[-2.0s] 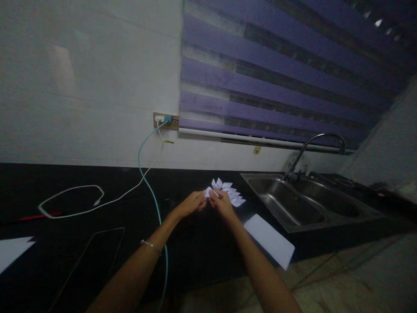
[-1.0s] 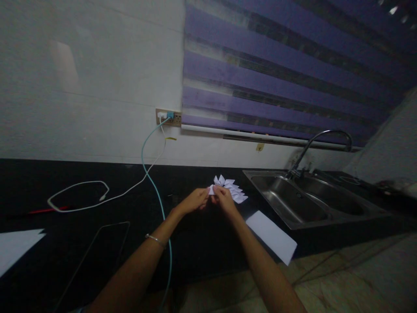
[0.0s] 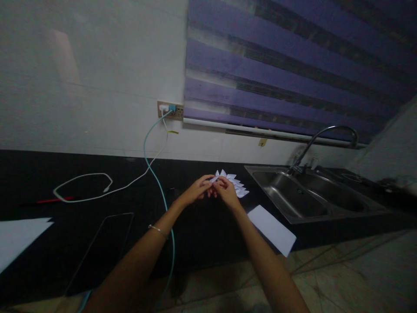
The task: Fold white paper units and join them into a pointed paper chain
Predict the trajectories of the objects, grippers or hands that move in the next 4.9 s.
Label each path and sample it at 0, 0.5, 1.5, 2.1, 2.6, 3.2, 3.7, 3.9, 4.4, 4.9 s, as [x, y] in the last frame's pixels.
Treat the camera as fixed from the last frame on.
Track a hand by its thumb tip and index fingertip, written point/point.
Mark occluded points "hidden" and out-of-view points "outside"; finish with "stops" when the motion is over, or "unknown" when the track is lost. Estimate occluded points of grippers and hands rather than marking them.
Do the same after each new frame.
small folded white paper unit: [214, 180] [213, 185] [210, 188] [212, 185] [209, 184] [209, 188] [209, 189] [208, 191] [210, 184] [213, 184]
left hand: [213, 185]/[216, 178] [213, 186]/[218, 187] [211, 191]/[214, 188] [210, 182]/[212, 180] [213, 187]/[210, 195] [212, 185]/[211, 195] [211, 184]/[209, 195] [211, 186]/[209, 194] [207, 178]/[209, 186] [213, 189]/[208, 186]
right hand: [213, 184]/[213, 181] [213, 184]/[215, 183] [212, 192]/[212, 187] [217, 187]/[214, 185] [217, 186]/[216, 180] [211, 187]/[212, 187] [212, 187]/[212, 188] [211, 188]/[208, 188] [217, 181]/[215, 181] [221, 179]/[219, 179]

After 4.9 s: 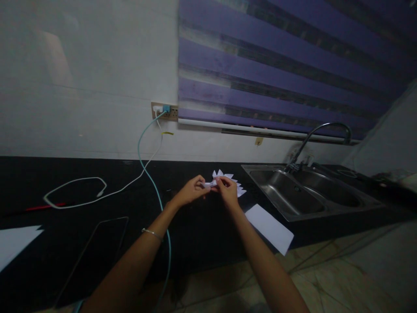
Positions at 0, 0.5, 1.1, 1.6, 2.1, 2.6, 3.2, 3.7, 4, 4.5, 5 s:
small folded white paper unit: [210, 184] [207, 181] [208, 183] [209, 184] [209, 185] [209, 185] [209, 185] [208, 189] [208, 193] [208, 196] [231, 198]
left hand: [210, 189]/[205, 186] [206, 184]/[200, 183] [208, 185]/[203, 180] [207, 185]/[204, 196] [206, 181]/[201, 195] [204, 180]/[199, 193] [206, 184]/[206, 189] [206, 187]/[205, 196] [207, 191]/[204, 199] [208, 191]/[203, 203] [207, 189]/[205, 199]
right hand: [217, 179]/[215, 179] [213, 181]/[214, 178] [211, 185]/[212, 181] [210, 186]/[210, 183] [213, 183]/[212, 183] [214, 181]/[210, 183] [213, 184]/[211, 178] [209, 194]/[206, 189] [208, 196]/[206, 194] [209, 197]/[208, 198] [236, 201]/[234, 204]

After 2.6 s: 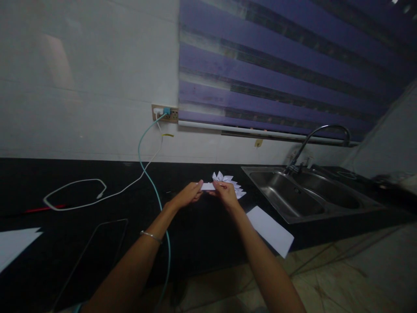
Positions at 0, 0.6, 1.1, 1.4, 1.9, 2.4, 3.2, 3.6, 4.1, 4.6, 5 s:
small folded white paper unit: [208, 187] [209, 186] [208, 191] [208, 195] [208, 198] [231, 200] [237, 197] [243, 200] stops
white paper sheet: [270, 230] [270, 230] [270, 230] [270, 230] [270, 230] [270, 230] [270, 230] [270, 230] [262, 224] stops
left hand: [204, 181]/[199, 195] [206, 186]/[206, 191] [206, 189]/[205, 197] [207, 193]/[204, 201] [208, 193]/[203, 205] [207, 191]/[205, 201] stops
right hand: [214, 183]/[210, 185] [213, 186]/[211, 180] [209, 196]/[206, 191] [207, 198]/[206, 196] [209, 199]/[207, 200] [236, 203]/[234, 206] [244, 201]/[241, 200] [249, 203]/[247, 194] [261, 227]/[259, 230] [268, 228]/[264, 229] [261, 225]/[267, 232]

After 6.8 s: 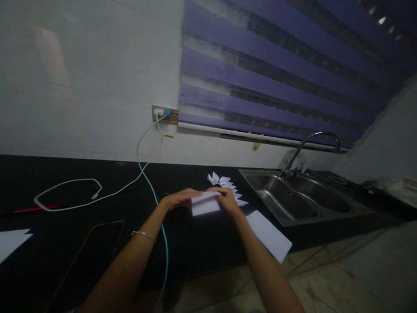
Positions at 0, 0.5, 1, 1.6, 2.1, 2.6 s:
white paper sheet: [205, 203] [203, 188] [205, 191] [203, 199] [202, 201] [206, 197]
left hand: [202, 193]/[206, 199] [202, 190]/[203, 188] [204, 194]/[205, 189] [204, 193]/[207, 195] [203, 187]/[203, 195] [204, 189]/[203, 200]
right hand: [214, 195]/[209, 190] [214, 189]/[212, 193] [215, 188]/[214, 195] [213, 192]/[214, 201] [212, 193]/[213, 202] [215, 190]/[214, 197]

